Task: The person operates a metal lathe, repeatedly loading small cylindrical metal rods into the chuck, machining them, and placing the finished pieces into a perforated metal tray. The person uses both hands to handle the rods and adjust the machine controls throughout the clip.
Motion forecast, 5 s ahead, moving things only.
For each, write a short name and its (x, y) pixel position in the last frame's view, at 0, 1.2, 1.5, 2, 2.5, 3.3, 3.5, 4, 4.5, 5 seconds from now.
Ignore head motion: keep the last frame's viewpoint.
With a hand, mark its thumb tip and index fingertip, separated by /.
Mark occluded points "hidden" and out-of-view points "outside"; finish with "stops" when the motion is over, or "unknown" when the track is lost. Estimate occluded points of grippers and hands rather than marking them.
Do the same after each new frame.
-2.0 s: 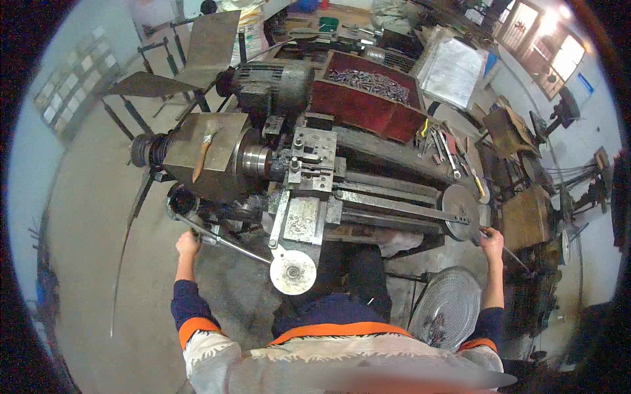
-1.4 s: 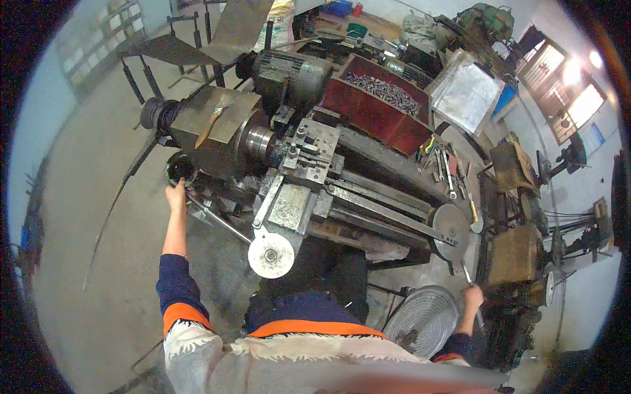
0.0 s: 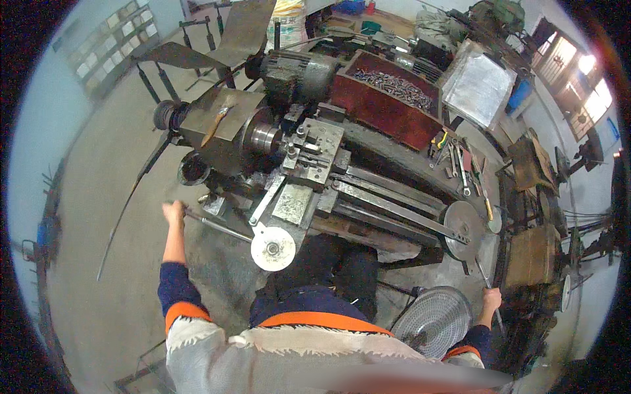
chrome feed lever with pale disc: (217, 227) (207, 251) stops
long steel chuck clamping lever: (132, 193) (132, 193) (132, 193) (132, 193) (132, 193) (152, 213) (142, 216) (142, 216) (142, 207) (149, 229)
small cylindrical metal rod: (283, 141) (283, 141) (283, 141) (283, 141) (283, 141) (282, 138) (255, 152) (266, 169) (291, 143) (285, 141)
left hand: (177, 202)/(175, 203) (169, 245)/(165, 247) (173, 221)/(168, 220) (222, 203)/(219, 203) (178, 181)/(174, 178) (160, 211)/(152, 214) (221, 157)/(233, 161) (266, 166)/(270, 178) (153, 198)/(149, 195) (155, 237)/(151, 236)
right hand: (487, 289)/(493, 292) (497, 287)/(500, 290) (480, 291)/(495, 286) (448, 292)/(454, 287) (361, 153)/(359, 136) (286, 141)/(287, 133) (281, 166)/(262, 153) (285, 188)/(271, 176) (297, 144)/(297, 139) (290, 145)/(293, 140)

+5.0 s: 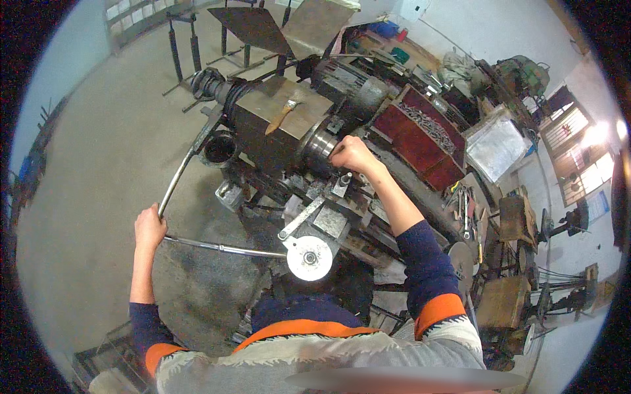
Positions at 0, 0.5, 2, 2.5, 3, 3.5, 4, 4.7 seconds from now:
chrome feed lever with pale disc: (223, 248) (223, 248) (229, 242) (230, 239) (252, 214) (254, 213) (258, 212) (251, 201)
steel feed lever with dark disc: (472, 313) hidden (451, 336) (452, 334) (465, 328) (452, 333) (478, 319) (480, 319)
long steel chuck clamping lever: (162, 210) (136, 168) (158, 160) stops
left hand: (160, 217)/(155, 215) (125, 180)/(123, 175) (174, 203)/(172, 202) (169, 200)/(168, 197) (214, 162)/(207, 157) (216, 160)/(212, 153) (222, 158)/(217, 154) (229, 192)/(224, 191)
right hand: (335, 158)/(337, 154) (340, 158)/(340, 153) (446, 332)/(451, 332) (447, 328)/(452, 330) (460, 322)/(464, 325) (447, 327)/(451, 332) (468, 310)/(478, 309) (439, 310)/(444, 304)

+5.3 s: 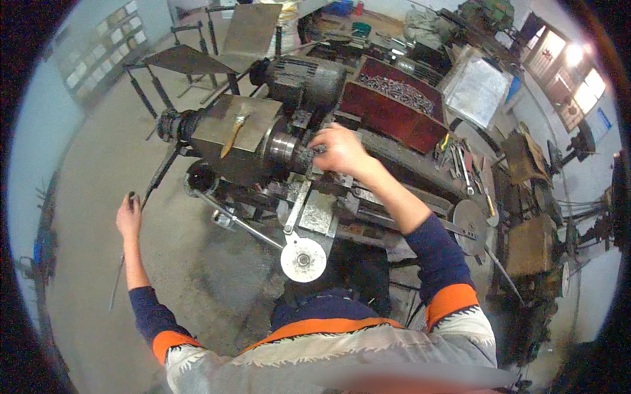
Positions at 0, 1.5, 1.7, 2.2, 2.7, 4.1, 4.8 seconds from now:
long steel chuck clamping lever: (140, 211) (163, 218) (161, 211) hidden hidden (162, 233) (143, 235)
small cylindrical metal rod: (308, 150) (409, 102) hidden hidden hidden hidden hidden
small cylindrical metal rod: hidden hidden hidden hidden (433, 332) (306, 155) (310, 154)
left hand: (139, 201)/(134, 199) (171, 213)/(169, 214) (167, 212)/(163, 214) (172, 206)/(168, 206) (165, 210)/(157, 204) (235, 191)/(229, 178) (137, 250)/(134, 247)
right hand: (323, 161)/(319, 148) (406, 131)/(408, 108) (390, 182)/(391, 161) (439, 342)/(444, 338) (429, 336)/(435, 333) (315, 167)/(307, 160) (315, 162)/(309, 156)

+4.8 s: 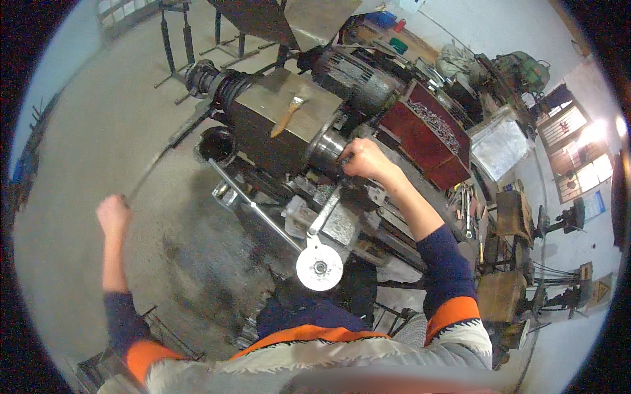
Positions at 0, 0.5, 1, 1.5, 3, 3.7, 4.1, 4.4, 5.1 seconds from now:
chrome feed lever with pale disc: (252, 205) (252, 205) (252, 205) (257, 214) (223, 249) (224, 246) (226, 257) stops
steel feed lever with dark disc: (479, 318) (479, 318) (479, 318) (467, 331) (457, 333) (461, 329) (476, 320) stops
long steel chuck clamping lever: (135, 189) (141, 156) stops
left hand: (123, 204)/(120, 199) (166, 165)/(162, 157) (210, 187)/(208, 182) (214, 152)/(209, 158) (166, 224)/(163, 223) (165, 221)/(161, 220) (161, 212)/(156, 213) (215, 187)/(208, 182) (206, 175)/(202, 168)
right hand: (350, 168)/(344, 160) (361, 175)/(356, 160) (466, 274)/(470, 265) (459, 318)/(463, 316) (451, 324)/(455, 328) (455, 321)/(459, 325) (464, 311)/(474, 310) (438, 317)/(447, 313) (433, 214)/(436, 199)

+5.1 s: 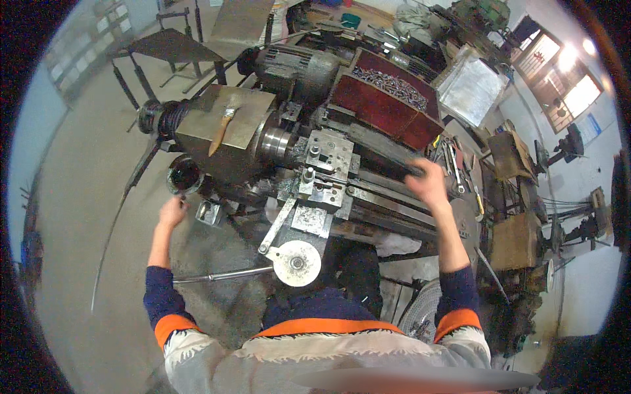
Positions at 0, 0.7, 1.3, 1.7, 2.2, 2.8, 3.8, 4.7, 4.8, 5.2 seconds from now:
chrome feed lever with pale disc: (215, 277) (215, 277) (215, 277) (215, 277) (215, 277) (215, 277) (215, 277) (215, 263) (214, 263) (216, 256)
steel feed lever with dark disc: (494, 274) (494, 274) (494, 274) (494, 274) (494, 274) hidden (488, 273) (467, 296) (467, 295) (482, 286)
long steel chuck clamping lever: (120, 206) (148, 249) (141, 255) (141, 255) (142, 250) (112, 209) (123, 208) stops
small cylindrical metal rod: (294, 148) (289, 145) (306, 174) (290, 180) (294, 147) stops
left hand: (185, 204)/(180, 199) (154, 246)/(146, 257) (297, 162)/(308, 172) (287, 177)/(286, 179) (145, 248)/(133, 240) (103, 230)/(102, 226) (172, 241)/(166, 231) (157, 235)/(155, 231) (157, 235)/(155, 231) (161, 232)/(155, 230)
right hand: (407, 181)/(407, 163) (294, 150)/(296, 144) (322, 192)/(309, 176) (304, 194)/(297, 181) (297, 149)/(299, 145) (300, 153)/(300, 149) (479, 260)/(485, 253) (462, 292)/(467, 293) (462, 291)/(467, 293) (476, 278)/(481, 280)

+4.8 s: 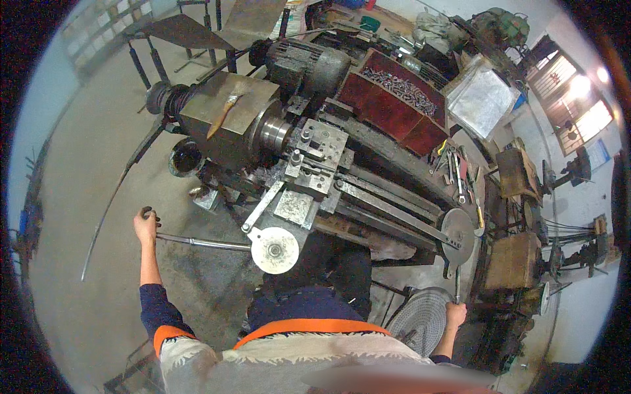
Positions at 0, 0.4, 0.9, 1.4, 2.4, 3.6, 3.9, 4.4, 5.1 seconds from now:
chrome feed lever with pale disc: (200, 242) (204, 236) (223, 211) (223, 212) (215, 204) stops
steel feed lever with dark disc: (456, 309) (473, 301) (458, 309) (483, 289) (490, 282) stops
long steel chuck clamping lever: (118, 185) (118, 185) (118, 185) (118, 185) (118, 185) (143, 203) (149, 199) stops
small cylindrical metal rod: (292, 138) (292, 138) (292, 138) (292, 138) (292, 138) (314, 169) (359, 209) (367, 213) (400, 165)
left hand: (152, 212)/(151, 208) (156, 209)/(151, 207) (186, 165)/(183, 162) (185, 166)/(182, 163) (208, 199)/(202, 195) (163, 202)/(154, 191) (341, 207)/(351, 193) (358, 217)/(368, 206) (297, 192)/(304, 186)
right hand: (452, 305)/(457, 307) (468, 293)/(473, 295) (454, 303)/(458, 308) (477, 282)/(481, 284) (437, 282)/(440, 275) (329, 189)/(318, 170) (367, 241)/(355, 219) (373, 243)/(360, 220) (401, 178)/(394, 161)

